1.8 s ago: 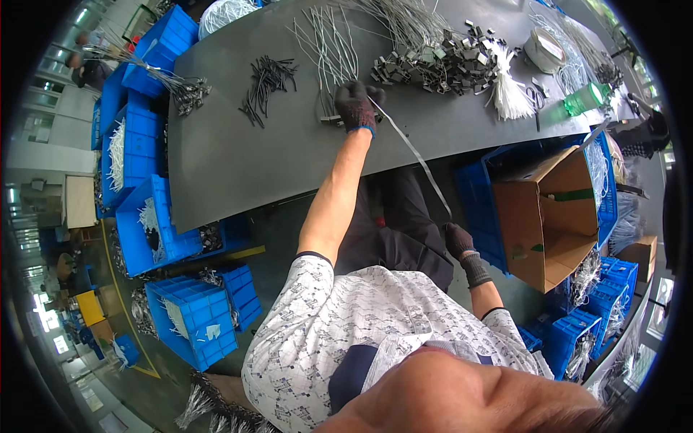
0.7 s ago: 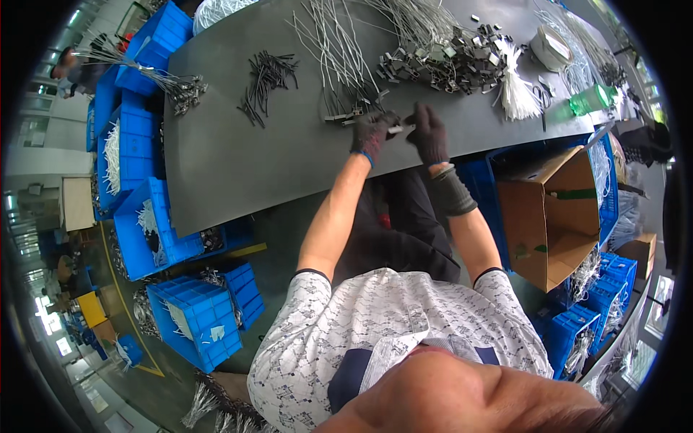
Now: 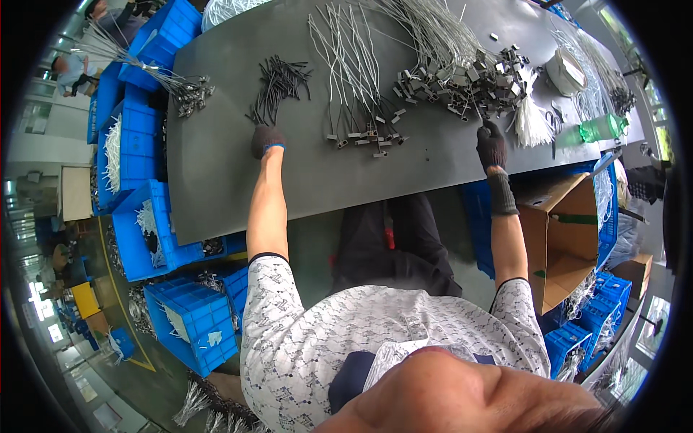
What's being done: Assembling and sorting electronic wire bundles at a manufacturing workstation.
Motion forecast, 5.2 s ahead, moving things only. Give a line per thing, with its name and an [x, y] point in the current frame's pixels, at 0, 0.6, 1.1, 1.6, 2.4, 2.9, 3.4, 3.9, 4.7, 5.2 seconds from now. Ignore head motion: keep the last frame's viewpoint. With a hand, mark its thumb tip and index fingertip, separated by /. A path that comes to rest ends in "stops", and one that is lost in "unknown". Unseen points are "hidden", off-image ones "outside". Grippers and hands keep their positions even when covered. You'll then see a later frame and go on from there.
grey wire with metal terminal: [474, 103] [454, 205] [427, 178] [430, 167] hidden hidden hidden hidden hidden hidden
grey wire with metal terminal: hidden hidden hidden hidden hidden [474, 117] [462, 206] [423, 191] [383, 87] hidden
short black sleeve: hidden [289, 132] [373, 116] [405, 116] hidden hidden hidden hidden hidden hidden
short black sleeve: hidden [272, 138] [272, 138] [272, 138] [272, 138] [271, 130] [302, 137] [349, 103] [406, 129] hidden
left hand: [274, 126]/[268, 132] [295, 139]/[296, 142] [395, 116]/[398, 117] [422, 146]/[422, 148] [330, 120]/[329, 124] [277, 137]/[272, 141] [315, 137]/[316, 140] [379, 104]/[384, 106] [416, 146]/[416, 149] [325, 110]/[323, 114]
right hand: [479, 129]/[484, 122] [457, 297]/[456, 298] [453, 251]/[453, 248] [457, 254]/[457, 248] [457, 121]/[475, 112] [456, 140]/[456, 145] [459, 290]/[458, 289] [461, 258]/[461, 255] [432, 138]/[427, 132] [456, 101]/[466, 98]

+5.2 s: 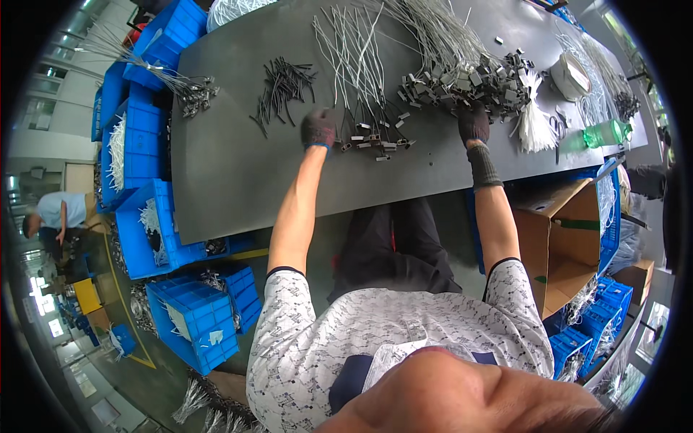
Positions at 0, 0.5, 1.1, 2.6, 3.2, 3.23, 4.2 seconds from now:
grey wire with metal terminal: hidden [485, 122] [472, 205] [431, 140] [403, 78] [400, 77] hidden
short black sleeve: hidden hidden [318, 127] [421, 119] [406, 128] [403, 125] hidden
left hand: [329, 112]/[327, 116] [293, 120]/[290, 122] [319, 136]/[318, 138] [433, 135]/[432, 141] [413, 144]/[415, 148] [410, 141]/[411, 144] [320, 110]/[315, 111]
right hand: [460, 105]/[470, 102] [478, 163]/[482, 160] [460, 287]/[461, 287] [455, 228]/[454, 219] [429, 133]/[426, 134] [435, 128]/[433, 127] [481, 111]/[490, 115]

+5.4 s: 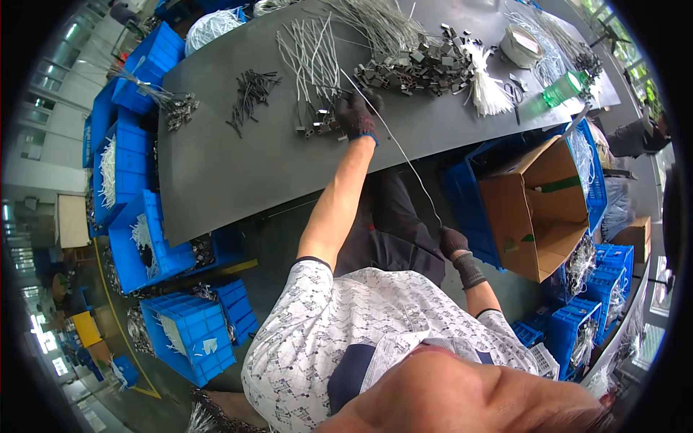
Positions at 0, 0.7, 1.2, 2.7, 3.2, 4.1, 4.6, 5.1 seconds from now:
grey wire with metal terminal: [403, 152] [367, 72] [305, 66] hidden hidden hidden hidden hidden
grey wire with metal terminal: hidden hidden hidden hidden hidden [404, 118] [442, 180] [394, 164]
short black sleeve: [329, 88] [385, 119] hidden hidden hidden hidden hidden hidden
short black sleeve: hidden hidden hidden hidden [269, 131] [268, 140] [303, 133] [288, 96]
left hand: [360, 93]/[362, 95] [395, 141]/[394, 145] [313, 95]/[310, 97] [268, 137]/[261, 146] [276, 144]/[269, 146] [278, 146]/[279, 148] [311, 136]/[312, 134] [314, 98]/[317, 99]
right hand: [443, 238]/[442, 236] [394, 139]/[402, 123] [405, 121]/[412, 110] [411, 97]/[422, 89] [392, 72]/[415, 69] [416, 182]/[417, 173] [454, 273]/[452, 270] [446, 245]/[444, 241]

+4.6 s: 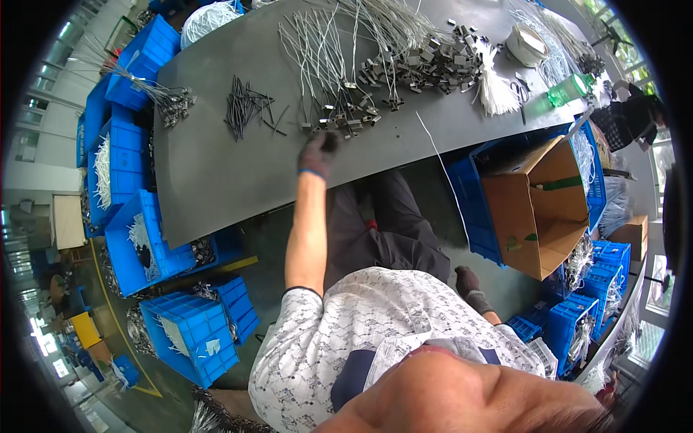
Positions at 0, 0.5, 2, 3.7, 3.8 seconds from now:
grey wire with metal terminal: [447, 179] [404, 164] hidden hidden hidden
short black sleeve: [310, 130] [297, 91] hidden hidden hidden
bundle of sleeved grey wires: [324, 69] [324, 69] [322, 73] [304, 79] [305, 77]
left hand: [318, 133]/[319, 130] [326, 95]/[328, 96] [338, 112]/[335, 117] [309, 54]/[310, 57] [308, 44]/[306, 49]
right hand: [458, 271]/[456, 268] [451, 244]/[449, 240] [346, 83]/[344, 78] [318, 110]/[325, 99] [313, 109]/[320, 96]

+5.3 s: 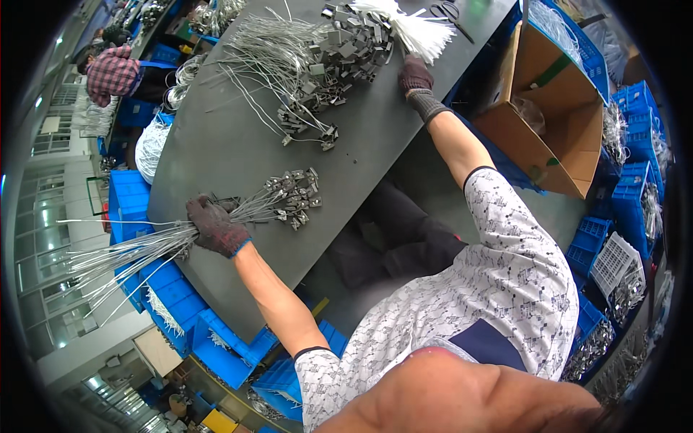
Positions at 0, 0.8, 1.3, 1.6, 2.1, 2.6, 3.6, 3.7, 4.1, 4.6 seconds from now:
bundle of sleeved grey wires: [206, 227] [206, 221] [217, 227] [224, 201] [228, 206] [230, 202] [222, 214] [221, 212] [224, 210] [227, 200]
white tie strip: [409, 52] [362, 136] [234, 224] [246, 220] [254, 219] [253, 204] [229, 210] [234, 215] [235, 206] [235, 195]
left hand: [191, 202]/[199, 199] [204, 193]/[208, 191] [222, 200]/[231, 190] [238, 184]/[253, 191] [238, 197]/[246, 197] [237, 210]/[240, 208] [214, 193]/[219, 185] [220, 203]/[223, 190] [232, 199]/[226, 192] [193, 215]/[212, 214]
right hand: [404, 64]/[409, 61] [378, 179]/[379, 173] [242, 232]/[246, 222] [268, 262]/[264, 257] [268, 236]/[265, 235] [275, 205]/[282, 208] [222, 210]/[227, 203] [226, 211]/[233, 212] [233, 203]/[234, 211] [253, 182]/[256, 172]

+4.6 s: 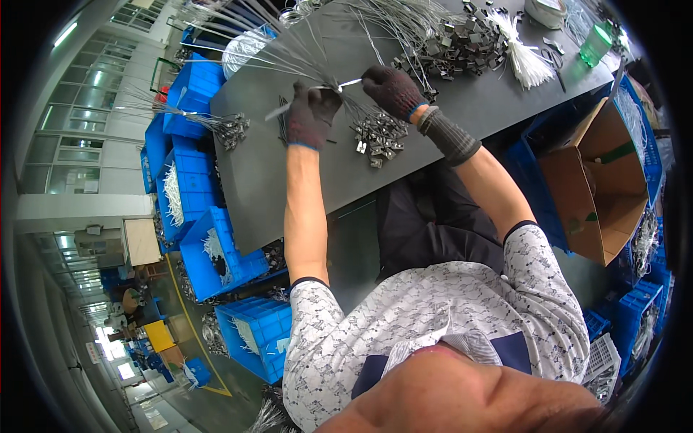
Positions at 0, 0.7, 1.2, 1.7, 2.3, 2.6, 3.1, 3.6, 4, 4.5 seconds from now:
bundle of sleeved grey wires: [334, 87] [339, 88] [337, 93] [337, 91] [261, 127] [205, 217] [168, 219] [168, 176] [180, 132] [182, 130]
white tie strip: [342, 87] [339, 77] [342, 97] [334, 93] [236, 114] hidden hidden hidden hidden [183, 128]
left hand: [295, 82]/[312, 91] [342, 88]/[345, 84] [339, 93]/[334, 89] [312, 103]/[321, 108] [237, 95]/[264, 90] [112, 214]/[129, 181] [115, 228]/[125, 212] [147, 166]/[160, 164] [165, 125]/[176, 126] [308, 144]/[305, 150]
right hand: [366, 83]/[369, 81] [352, 86]/[349, 91] [348, 89]/[349, 102] [353, 94]/[356, 89] [475, 138]/[475, 133] [481, 158]/[480, 153] [421, 147]/[420, 143] [371, 146]/[367, 137] [377, 151]/[373, 141] [370, 151]/[365, 141]

